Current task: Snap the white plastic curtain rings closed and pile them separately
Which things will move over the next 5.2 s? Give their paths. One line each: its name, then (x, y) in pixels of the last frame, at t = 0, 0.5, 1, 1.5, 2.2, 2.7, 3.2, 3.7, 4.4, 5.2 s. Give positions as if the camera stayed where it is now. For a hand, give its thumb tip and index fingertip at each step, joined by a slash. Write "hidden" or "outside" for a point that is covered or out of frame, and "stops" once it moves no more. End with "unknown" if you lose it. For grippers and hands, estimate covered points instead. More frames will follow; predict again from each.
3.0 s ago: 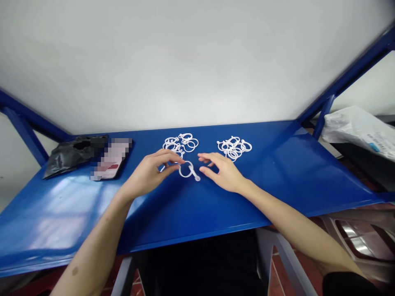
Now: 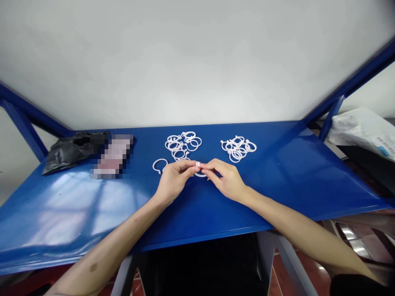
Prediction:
white plastic curtain ring: (201, 170) (200, 171) (244, 142) hidden hidden hidden hidden hidden hidden hidden
white plastic curtain ring: (180, 155) (180, 155) (190, 169) (203, 163) (200, 171) (246, 141) hidden hidden hidden hidden
white plastic curtain ring: hidden hidden hidden hidden hidden (183, 156) (196, 168) (203, 160) (209, 162) (202, 173)
white plastic curtain ring: hidden hidden hidden hidden hidden hidden (190, 169) (197, 165) (192, 157) (192, 157)
left hand: (200, 166)/(201, 165) (199, 170)/(199, 170) (190, 173)/(189, 174) (196, 169)/(196, 165) (196, 167)/(197, 169) (184, 162)/(184, 164) (192, 158)/(186, 159) (200, 173)/(197, 170) (195, 166)/(192, 166) (197, 168)/(200, 168)
right hand: (204, 171)/(199, 169) (204, 173)/(199, 173) (238, 138)/(239, 132) (207, 166)/(203, 157) (203, 173)/(196, 170) (244, 137)/(244, 134) (197, 180)/(197, 165) (206, 165)/(203, 155) (212, 157)/(208, 154) (203, 173)/(207, 176)

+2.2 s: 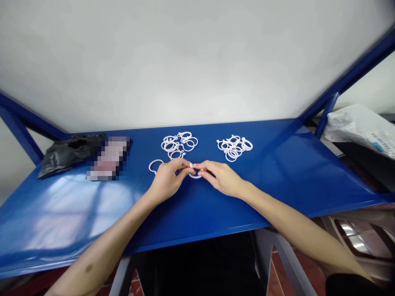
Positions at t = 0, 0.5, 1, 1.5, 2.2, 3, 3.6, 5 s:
white plastic curtain ring: (156, 166) (156, 166) (156, 166) (156, 166) (156, 166) (156, 166) (156, 166) (171, 175)
white plastic curtain ring: (196, 171) (242, 140) hidden hidden hidden hidden hidden hidden
white plastic curtain ring: hidden (179, 156) (192, 168) (198, 159) (205, 161) (198, 173) (199, 172) hidden
white plastic curtain ring: hidden hidden (185, 169) (193, 165) (188, 157) stops
left hand: (192, 167)/(193, 169) (181, 162)/(180, 164) (188, 158)/(181, 160) (196, 172)/(193, 169) (191, 166)/(189, 166) (192, 168)/(196, 168) (194, 168)/(196, 167) (176, 166)/(177, 170)
right hand: (199, 173)/(192, 170) (240, 136)/(240, 133) (193, 180)/(193, 164) (202, 165)/(198, 155) (207, 157)/(204, 154) (199, 173)/(202, 175) (201, 172)/(202, 174) (205, 163)/(200, 157)

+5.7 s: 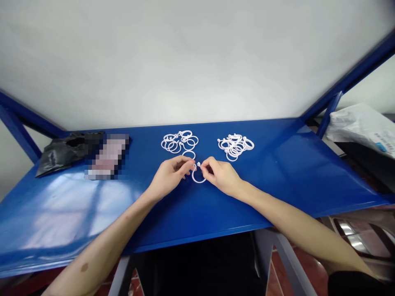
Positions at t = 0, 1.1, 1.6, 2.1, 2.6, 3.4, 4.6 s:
white plastic curtain ring: (199, 173) (242, 138) hidden hidden hidden hidden hidden
white plastic curtain ring: (189, 155) (189, 156) (199, 164) (199, 168) (200, 167) (242, 150) (249, 153)
left hand: (194, 162)/(196, 165) (188, 162)/(190, 159) (192, 163)/(194, 166) (197, 164)/(195, 163) (196, 162)/(196, 163) (188, 160)/(192, 147) (191, 163)/(189, 161)
right hand: (202, 168)/(202, 169) (239, 134)/(236, 133) (201, 170)/(194, 161) (196, 179)/(198, 176) (201, 167)/(198, 164) (237, 148)/(234, 149) (247, 148)/(255, 149)

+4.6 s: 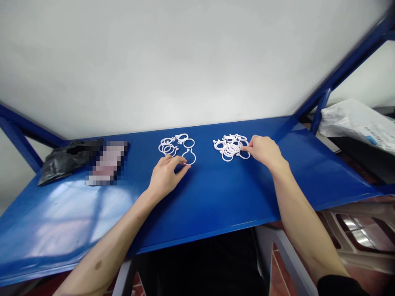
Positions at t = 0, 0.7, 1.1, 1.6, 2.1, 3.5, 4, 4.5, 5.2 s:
white plastic curtain ring: (188, 158) (197, 162) (197, 167) (200, 169) (197, 175) (244, 147) (243, 151) hidden hidden
white plastic curtain ring: hidden (170, 151) (170, 151) (170, 151) (170, 151) (170, 151) (171, 152) (181, 155) (192, 167)
left hand: (188, 166)/(186, 163) (195, 169)/(194, 166) (193, 167)/(192, 166) (194, 167)/(194, 164) (193, 168)/(193, 163) (181, 159)/(180, 153) (174, 158)/(171, 152) (182, 161)/(182, 163) (198, 174)/(200, 175)
right hand: (243, 148)/(250, 148) (197, 168)/(202, 170) (192, 179)/(197, 174) (203, 162)/(198, 160) (198, 171)/(197, 174) (241, 142)/(240, 140) (239, 151)/(242, 152) (224, 145)/(226, 146) (197, 171)/(202, 172)

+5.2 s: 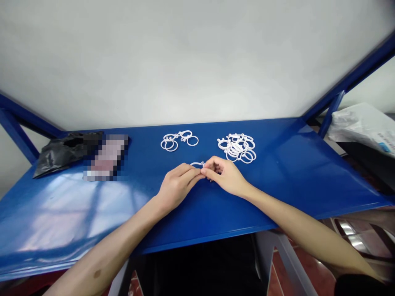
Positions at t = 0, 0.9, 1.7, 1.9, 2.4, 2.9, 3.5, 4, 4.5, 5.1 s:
white plastic curtain ring: (197, 167) (200, 171) (200, 175) (205, 169) (232, 134) (225, 137) (220, 131) stops
left hand: (202, 174)/(204, 174) (199, 167)/(199, 167) (197, 171)/(197, 173) (199, 169)/(200, 165) (189, 154)/(190, 150) (194, 153)/(193, 154) (200, 164)/(201, 165) (195, 155)/(195, 158) (195, 154)/(196, 158) (196, 163)/(200, 167)
right hand: (201, 170)/(206, 172) (204, 172)/(203, 169) (203, 177)/(197, 179) (209, 165)/(202, 165) (232, 132)/(230, 133) (228, 130)/(226, 130) (207, 164)/(200, 163) (204, 167)/(199, 166) (205, 157)/(202, 151) (203, 167)/(195, 167)

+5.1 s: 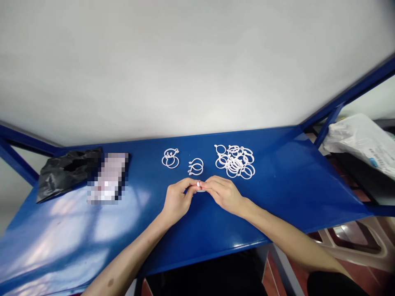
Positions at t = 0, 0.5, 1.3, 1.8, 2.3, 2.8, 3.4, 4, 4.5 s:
white plastic curtain ring: (200, 187) (228, 150) hidden hidden hidden hidden hidden hidden hidden
white plastic curtain ring: (196, 169) (195, 170) (196, 177) (199, 177) (204, 169) (204, 176) (198, 185) (250, 167) (249, 167)
white plastic curtain ring: (197, 164) (196, 167) (194, 179) (196, 179) (198, 177) (184, 170) (184, 170) (184, 169) (188, 170)
left hand: (198, 183)/(201, 186) (193, 175)/(195, 172) (195, 178)/(196, 171) (199, 183)/(198, 168) (195, 180)/(194, 171) (191, 175)/(192, 172) (194, 179)/(196, 182) (188, 174)/(187, 175) (189, 174)/(190, 175)
right hand: (204, 189)/(197, 189) (225, 147)/(224, 149) (199, 180)/(196, 179) (201, 179)/(199, 180) (203, 175)/(205, 180) (208, 171)/(206, 166) (201, 187)/(195, 186) (248, 160)/(250, 165) (246, 162)/(247, 161)

